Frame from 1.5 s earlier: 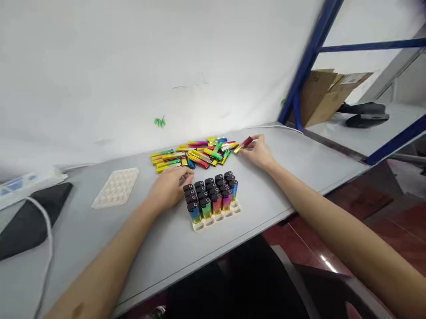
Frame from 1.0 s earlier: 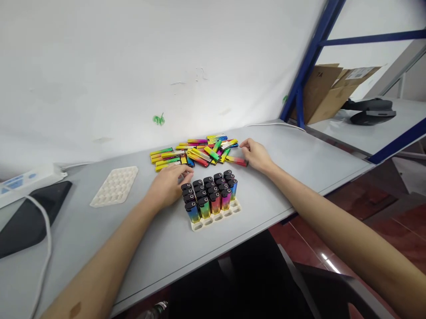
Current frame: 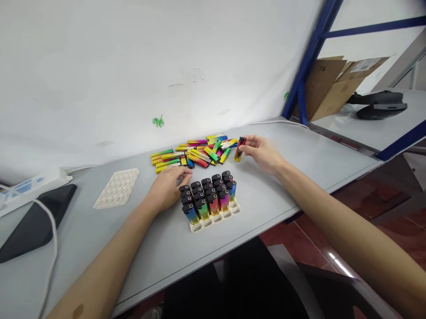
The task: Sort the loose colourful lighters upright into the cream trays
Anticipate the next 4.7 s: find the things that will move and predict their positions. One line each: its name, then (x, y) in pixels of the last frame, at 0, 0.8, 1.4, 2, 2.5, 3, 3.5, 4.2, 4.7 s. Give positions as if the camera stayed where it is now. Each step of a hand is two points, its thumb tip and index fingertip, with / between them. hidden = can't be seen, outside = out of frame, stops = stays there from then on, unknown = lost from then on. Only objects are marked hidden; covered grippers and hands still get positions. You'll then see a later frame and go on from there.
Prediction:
red and gold lighter: (240, 149) (247, 147) (247, 153) (247, 151) (249, 179) (236, 196) stops
silver and gold lighter: (228, 144) (228, 144) (228, 144) (228, 144) (228, 144) (228, 144) (228, 145) (233, 142) (241, 144)
right hand: (239, 148)/(241, 141) (244, 134)/(243, 150) (243, 142)/(251, 155) (244, 139)/(248, 155) (249, 178)/(250, 169) (237, 199)/(242, 186) (235, 148)/(228, 145) (235, 145)/(234, 144) (240, 131)/(244, 149)

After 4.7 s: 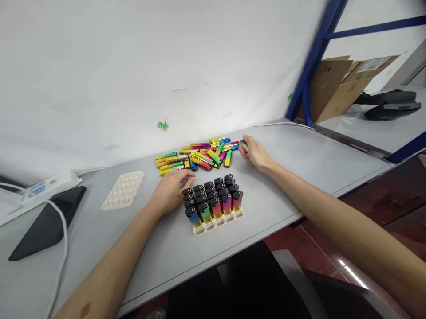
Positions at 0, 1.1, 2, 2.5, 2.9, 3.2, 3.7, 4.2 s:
silver and gold lighter: (244, 146) (245, 149) (190, 223) (192, 224) (195, 225) stops
right hand: (243, 134)/(247, 152) (243, 133)/(238, 147) (190, 232)/(195, 232) (193, 233)/(196, 233) (199, 183)/(205, 187) (218, 162)/(226, 162) (228, 145)/(232, 143) unknown

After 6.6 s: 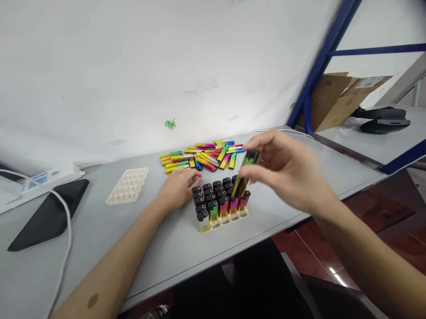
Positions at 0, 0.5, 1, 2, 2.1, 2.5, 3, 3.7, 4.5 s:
green and gold lighter: (244, 175) (214, 218) stops
green and gold lighter: (232, 161) (232, 161) (232, 161) (237, 160) (239, 158) (240, 146) (234, 146) (239, 152) (241, 152)
right hand: (237, 171)/(245, 157) (215, 227)/(216, 215) (213, 224)/(218, 219) (236, 160)/(239, 152) (238, 162)/(239, 155) (239, 148)/(237, 149) (232, 146)/(227, 145) (238, 144)/(240, 157) (239, 144)/(239, 154)

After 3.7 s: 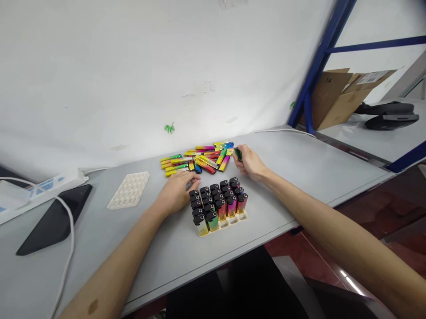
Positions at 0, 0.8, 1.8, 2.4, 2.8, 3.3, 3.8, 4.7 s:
green and gold lighter: (238, 154) (240, 154) (228, 213) (227, 218) stops
magenta and gold lighter: (224, 163) (224, 163) (224, 163) (224, 163) (224, 163) (225, 166) (236, 160) (236, 152)
right hand: (236, 146)/(239, 159) (237, 145)/(238, 156) (231, 218)/(230, 204) (229, 225)/(224, 214) (223, 212)/(225, 211) (223, 160)/(227, 163) (237, 166)/(237, 162) (234, 142)/(235, 152)

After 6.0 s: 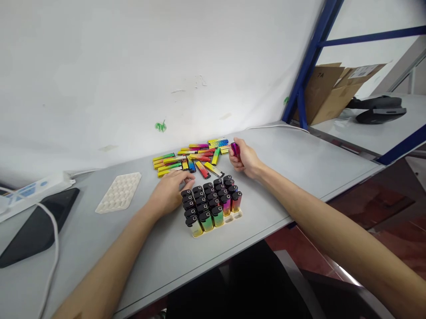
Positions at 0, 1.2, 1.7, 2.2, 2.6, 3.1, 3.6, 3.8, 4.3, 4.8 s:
magenta and gold lighter: (236, 151) (251, 171) (231, 211) stops
silver and gold lighter: (214, 169) (214, 169) (214, 169) (214, 169) (214, 169) (215, 167) (236, 147) (235, 148) (235, 153) (241, 153)
right hand: (233, 139)/(234, 153) (250, 168)/(249, 155) (234, 217)/(230, 207) (231, 216)/(227, 207) (221, 154)/(228, 162) (224, 173)/(227, 169) (230, 141)/(232, 145) (230, 146)/(231, 149) (231, 139)/(231, 150) (236, 142)/(238, 153)

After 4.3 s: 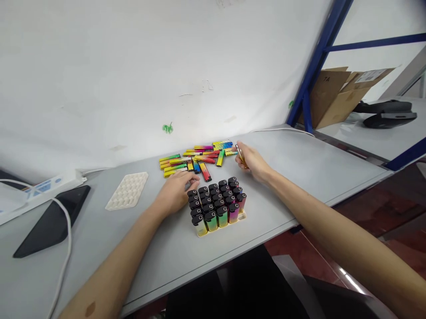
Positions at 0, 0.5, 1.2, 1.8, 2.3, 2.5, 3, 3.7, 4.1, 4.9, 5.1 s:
silver and gold lighter: (240, 155) (246, 155) (246, 156) (261, 177) (246, 208) (244, 209) (244, 209) (210, 212) (173, 215) stops
cream tray with upright lighters: (218, 214) (218, 214) (218, 214) (218, 214) (218, 214) (218, 214) (218, 214) (199, 211) (161, 216) stops
empty cream tray: (127, 191) (127, 191) (127, 191) (127, 191) (127, 191) (127, 191) (127, 191) (127, 191) (127, 189) (140, 182) (138, 182)
left hand: (198, 181)/(199, 184) (199, 182)/(199, 185) (198, 181)/(199, 183) (198, 181)/(199, 184) (194, 185)/(199, 184) (195, 185)/(199, 185) (236, 193)/(223, 174) (207, 216)/(200, 191) (171, 220)/(163, 198) stops
right hand: (236, 142)/(236, 152) (241, 144)/(243, 155) (242, 145)/(240, 155) (257, 174)/(255, 174) (245, 212)/(248, 199) (242, 213)/(250, 198) (251, 160)/(242, 167) (237, 165)/(236, 170) (155, 178)/(151, 178) (161, 183)/(154, 176) (158, 185)/(155, 180)

